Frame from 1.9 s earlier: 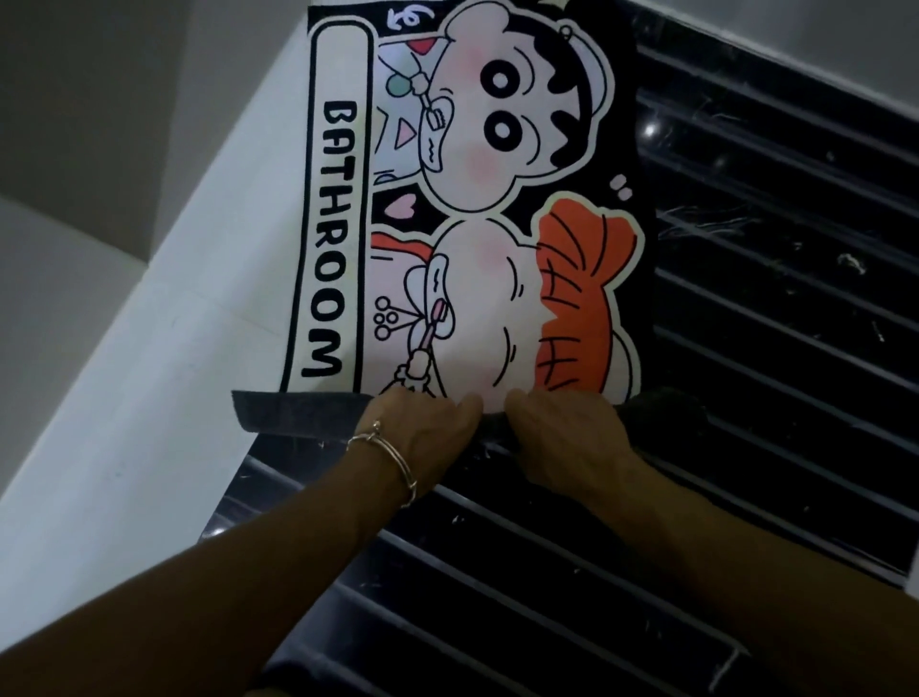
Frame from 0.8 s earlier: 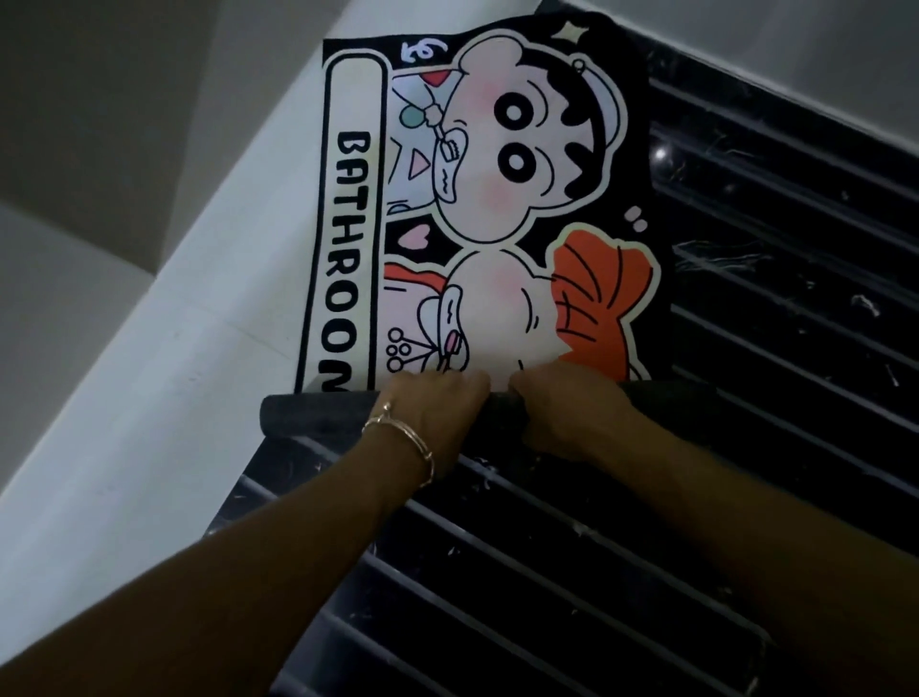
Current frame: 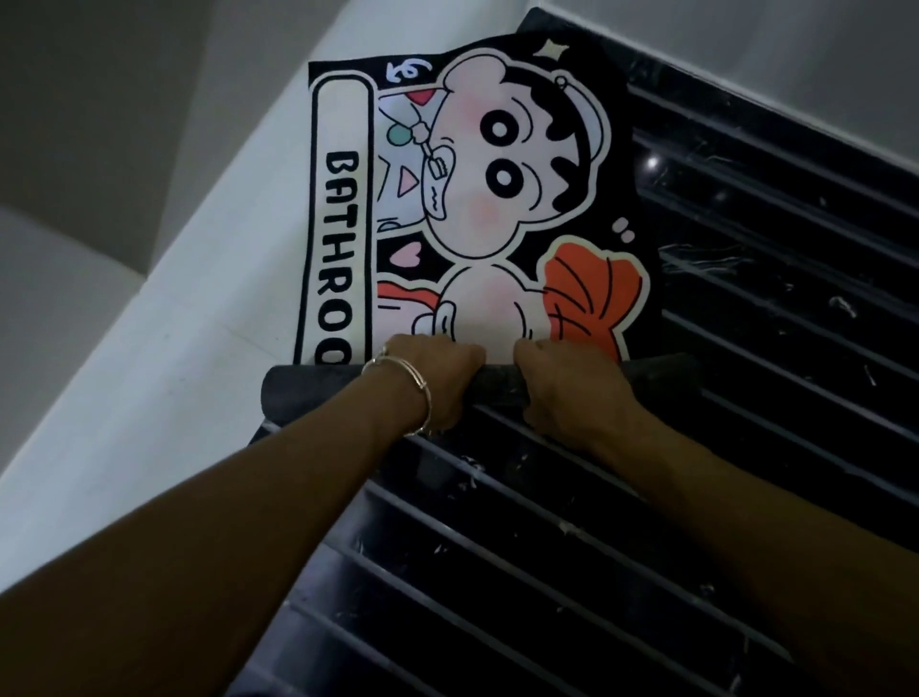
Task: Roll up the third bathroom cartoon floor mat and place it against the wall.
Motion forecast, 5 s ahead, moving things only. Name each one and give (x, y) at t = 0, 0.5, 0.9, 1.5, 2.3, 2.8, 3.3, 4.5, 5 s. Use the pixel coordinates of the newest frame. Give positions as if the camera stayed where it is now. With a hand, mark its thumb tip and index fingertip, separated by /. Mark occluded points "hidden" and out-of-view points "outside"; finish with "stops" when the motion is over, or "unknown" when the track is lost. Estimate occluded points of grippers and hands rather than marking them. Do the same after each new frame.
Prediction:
cartoon bathroom floor mat with dark backing: (481, 241) (492, 255) (489, 261) (493, 268) (490, 277) (483, 295) (479, 296) (470, 327) (482, 341)
left hand: (468, 396)/(470, 357) (471, 406)/(470, 366) (478, 417)/(474, 380) (483, 408)/(482, 372) (488, 398)/(486, 353) (488, 409)/(477, 371) (489, 409)/(488, 347) (474, 405)/(466, 355) (465, 400)/(482, 327)
right hand: (522, 392)/(518, 368) (526, 412)/(524, 380) (512, 409)/(512, 374) (522, 405)/(513, 369) (519, 405)/(512, 366) (504, 412)/(501, 364) (508, 412)/(506, 373) (501, 421)/(493, 352) (505, 414)/(495, 361)

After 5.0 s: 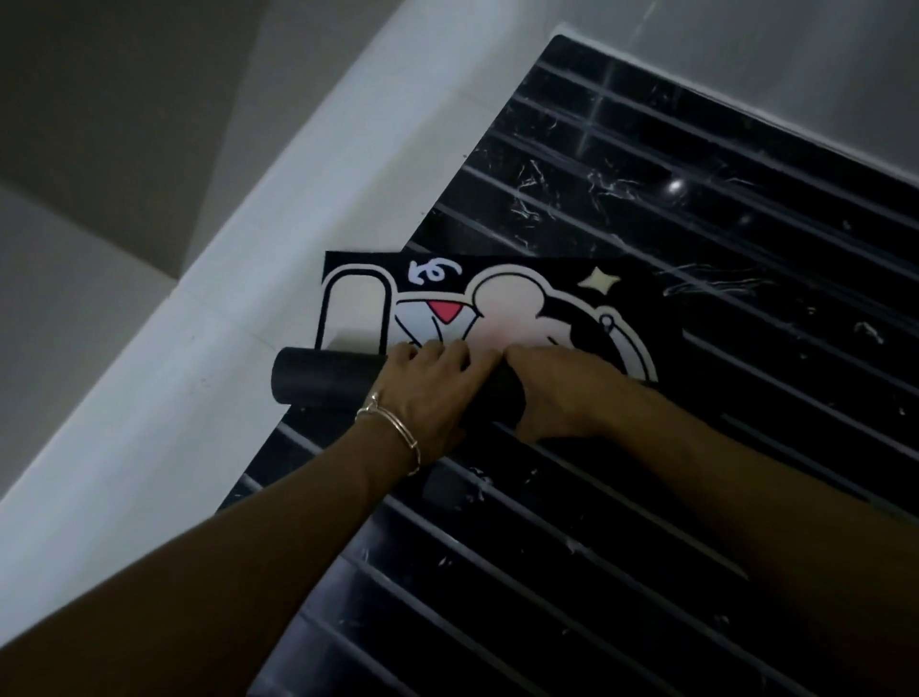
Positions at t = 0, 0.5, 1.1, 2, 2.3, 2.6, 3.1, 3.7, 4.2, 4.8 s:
cartoon bathroom floor mat with dark backing: (495, 354) (488, 377) (479, 392) (474, 394) (508, 307) (572, 259) (401, 219) outside outside hidden
left hand: (476, 411)/(495, 340) (479, 417)/(471, 367) (458, 438)/(468, 364) (457, 414)/(466, 352) (456, 351)/(482, 250) (623, 270)/(577, 257) (411, 128)/(397, 195) outside outside unknown
right hand: (516, 428)/(507, 374) (507, 425)/(504, 373) (497, 434)/(486, 368) (494, 424)/(482, 355) (513, 361)/(532, 315) (560, 278)/(575, 272) (364, 260)/(361, 185) outside outside unknown

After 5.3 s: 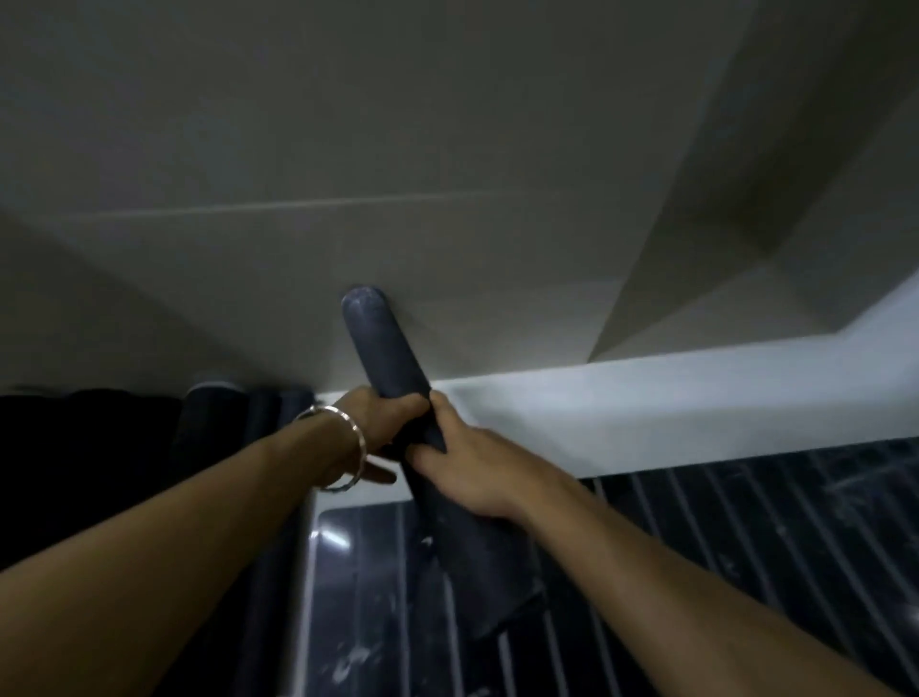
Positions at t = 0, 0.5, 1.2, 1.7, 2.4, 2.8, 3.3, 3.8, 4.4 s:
cartoon bathroom floor mat with dark backing: (434, 457) (319, 518) (302, 535) (303, 537) (304, 538) (379, 495) (421, 450) (419, 428) (411, 399)
left hand: (433, 402)/(423, 419) (324, 487)/(317, 492) (307, 535)/(288, 491) (312, 530)/(292, 496) (319, 547)/(292, 510) (366, 514)/(384, 467) (390, 460)/(411, 429) (402, 430)/(423, 393) (400, 383)/(418, 360)
right hand: (403, 440)/(421, 376) (309, 532)/(331, 467) (293, 567)/(322, 506) (326, 541)/(343, 510) (337, 562)/(343, 549) (380, 482)/(386, 491) (421, 455)/(448, 446) (408, 458)/(429, 432) (407, 456)/(416, 419)

